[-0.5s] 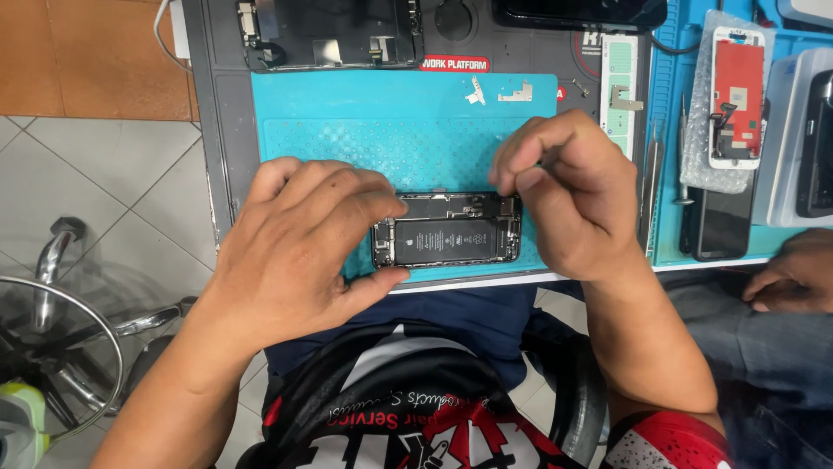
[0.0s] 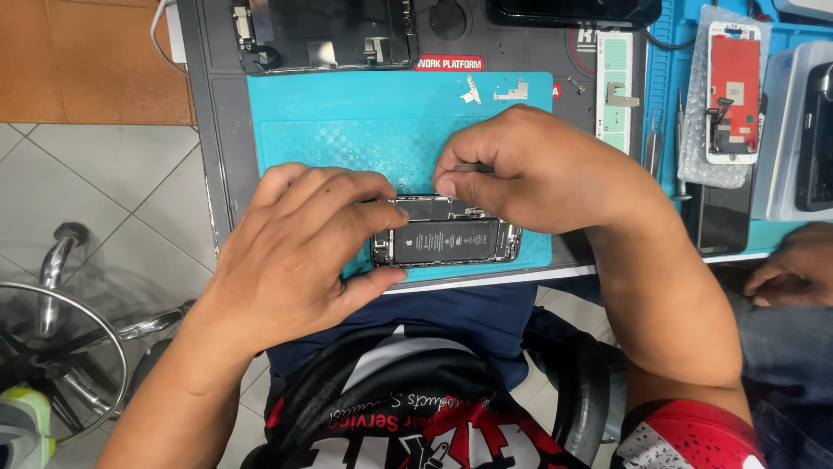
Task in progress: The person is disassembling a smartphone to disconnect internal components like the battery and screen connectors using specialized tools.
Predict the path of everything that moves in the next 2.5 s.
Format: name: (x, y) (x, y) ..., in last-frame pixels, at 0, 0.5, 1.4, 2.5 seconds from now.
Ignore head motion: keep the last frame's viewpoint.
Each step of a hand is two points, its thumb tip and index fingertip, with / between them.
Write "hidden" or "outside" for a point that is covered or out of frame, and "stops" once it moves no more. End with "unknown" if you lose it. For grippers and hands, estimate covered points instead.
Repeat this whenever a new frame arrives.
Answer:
thin metal pry tool: (472, 168) (460, 173) (491, 196) (482, 214)
left hand: (409, 270)/(395, 218) (408, 271)/(392, 220) (431, 285)/(421, 191) (430, 286)/(426, 186)
right hand: (442, 188)/(445, 195) (441, 184)/(448, 193) (483, 201)/(471, 198) (474, 218)/(463, 210)

